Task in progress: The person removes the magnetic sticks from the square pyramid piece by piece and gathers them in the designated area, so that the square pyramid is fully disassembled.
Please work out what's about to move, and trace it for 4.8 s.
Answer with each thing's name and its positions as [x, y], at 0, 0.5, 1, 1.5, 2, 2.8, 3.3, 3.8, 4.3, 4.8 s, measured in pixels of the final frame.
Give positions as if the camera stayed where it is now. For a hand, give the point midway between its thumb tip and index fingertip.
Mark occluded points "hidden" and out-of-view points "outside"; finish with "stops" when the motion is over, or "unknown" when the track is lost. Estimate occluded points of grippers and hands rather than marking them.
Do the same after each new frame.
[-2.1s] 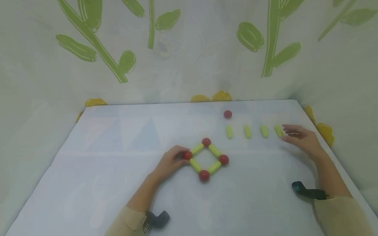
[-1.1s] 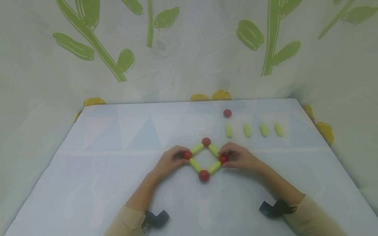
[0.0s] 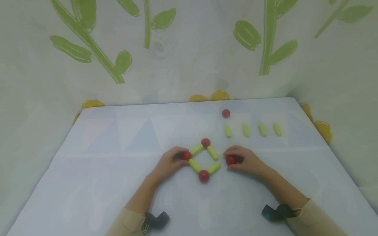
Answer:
red magnetic ball: [231, 160] [238, 143] [245, 119] [244, 111] [242, 112] stops
red magnetic ball: [206, 143] [206, 143] [206, 143] [206, 143] [206, 143] [207, 144] [211, 150] [212, 151] [209, 147] [209, 147]
red magnetic ball: [204, 176] [204, 176] [204, 176] [204, 176] [204, 176] [203, 177] [201, 184] stops
yellow-green magnetic stick: [213, 153] [213, 153] [213, 153] [213, 153] [213, 153] [214, 154] [216, 162] [217, 163] [222, 161] [230, 153]
yellow-green magnetic stick: [214, 168] [214, 168] [214, 168] [214, 168] [214, 168] [214, 170] [214, 179] stops
yellow-green magnetic stick: [197, 149] [197, 149] [197, 149] [197, 149] [197, 149] [197, 150] [200, 155] [201, 156] [199, 153] [199, 152]
right hand: [224, 162] [233, 145] [242, 117] [242, 109] [241, 109] [230, 121] [214, 158] [214, 165] [219, 164] [229, 156]

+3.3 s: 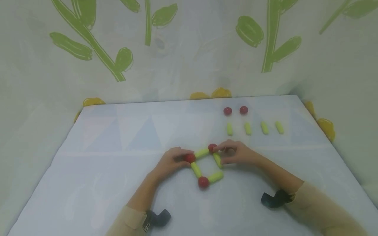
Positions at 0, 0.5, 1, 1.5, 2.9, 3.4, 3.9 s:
red magnetic ball: [213, 148] [214, 150] [211, 146] [210, 145] [206, 140] stops
red magnetic ball: [203, 182] [203, 184] [202, 182] [203, 182] [205, 176] stops
yellow-green magnetic stick: [218, 160] [219, 162] [224, 160] [232, 151] [233, 148] stops
yellow-green magnetic stick: [216, 178] [216, 179] [216, 178] [215, 177] [215, 170] [215, 170] [217, 163]
yellow-green magnetic stick: [201, 153] [203, 154] [201, 151] [201, 151] [198, 147] stops
right hand: [216, 156] [216, 163] [221, 162] [231, 154] [211, 172] [209, 172] [212, 162]

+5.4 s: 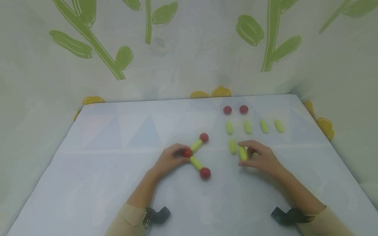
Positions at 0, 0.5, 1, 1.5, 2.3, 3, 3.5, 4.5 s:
red magnetic ball: [204, 138] [204, 139] [204, 139] [207, 141] [208, 144] [212, 150] [212, 151] [221, 136]
red magnetic ball: [205, 173] [207, 175] [207, 174] [206, 177] [205, 180] [204, 186] [203, 186] [205, 181]
red magnetic ball: [187, 153] [188, 155] [188, 155] [189, 156] stops
yellow-green magnetic stick: [243, 153] [253, 147] stops
yellow-green magnetic stick: [196, 146] [197, 147] [196, 147] [198, 148] [199, 151] [201, 156] [201, 155] [200, 153]
yellow-green magnetic stick: [196, 163] [198, 165] [198, 165] [197, 166] [197, 169] [196, 174] [196, 174] [196, 170]
left hand: [190, 155] [190, 157] [191, 157] [190, 158] [190, 160] stops
right hand: [239, 155] [249, 149] [249, 148] [249, 148] [235, 144] [207, 152] [206, 151] [218, 136]

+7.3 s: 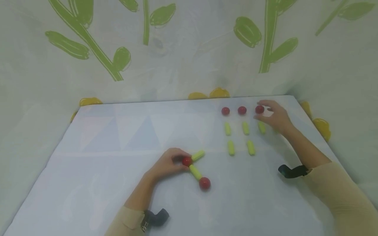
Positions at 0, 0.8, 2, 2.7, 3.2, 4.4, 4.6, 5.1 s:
red magnetic ball: [204, 184] [204, 185] [207, 183] [210, 183] [218, 166] [265, 121] [271, 115] [273, 110]
right hand: [256, 109] [218, 163] [203, 186] [206, 186] [214, 168] [264, 120] [270, 114] [273, 108]

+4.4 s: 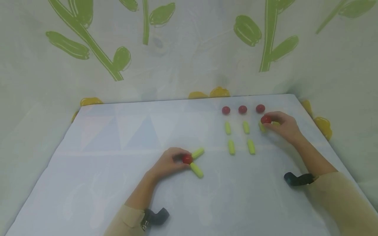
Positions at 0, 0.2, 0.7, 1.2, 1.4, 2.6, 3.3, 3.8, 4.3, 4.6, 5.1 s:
red magnetic ball: [266, 120] [272, 114] [274, 109] stops
red magnetic ball: [187, 159] [187, 159] [187, 159] [187, 159] [187, 159] [188, 159] [191, 167] stops
yellow-green magnetic stick: [198, 153] [197, 152] [198, 153] [198, 153] [198, 152] [200, 155] [204, 168] [205, 172] [213, 173] [214, 175] [217, 173]
yellow-green magnetic stick: [197, 170] [197, 170] [197, 170] [197, 170] [197, 170] [196, 172] [191, 182] stops
left hand: [189, 161] [189, 162] [189, 161] [189, 161] [189, 161] [190, 162] [190, 167] stops
right hand: [264, 119] [270, 114] [274, 107] [275, 105] [275, 105] [254, 127] [212, 167] [199, 177] [203, 178] [207, 182] [216, 178]

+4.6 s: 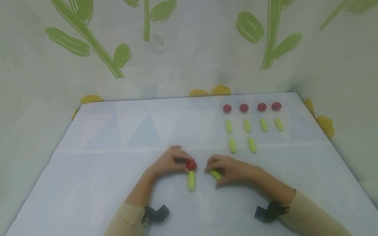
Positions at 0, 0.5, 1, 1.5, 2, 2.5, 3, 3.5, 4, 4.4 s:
yellow-green magnetic stick: [215, 174] [218, 172] [231, 165] [251, 150] [267, 144] [269, 145] stops
yellow-green magnetic stick: [191, 181] [192, 181] [194, 179] [197, 175] [198, 174] [198, 173] [198, 172] [200, 170] [199, 173] [199, 174]
right hand: [208, 180] [217, 177] [230, 171] [249, 153] [264, 144] [268, 146] [268, 144] [254, 143] [216, 164] [199, 175]

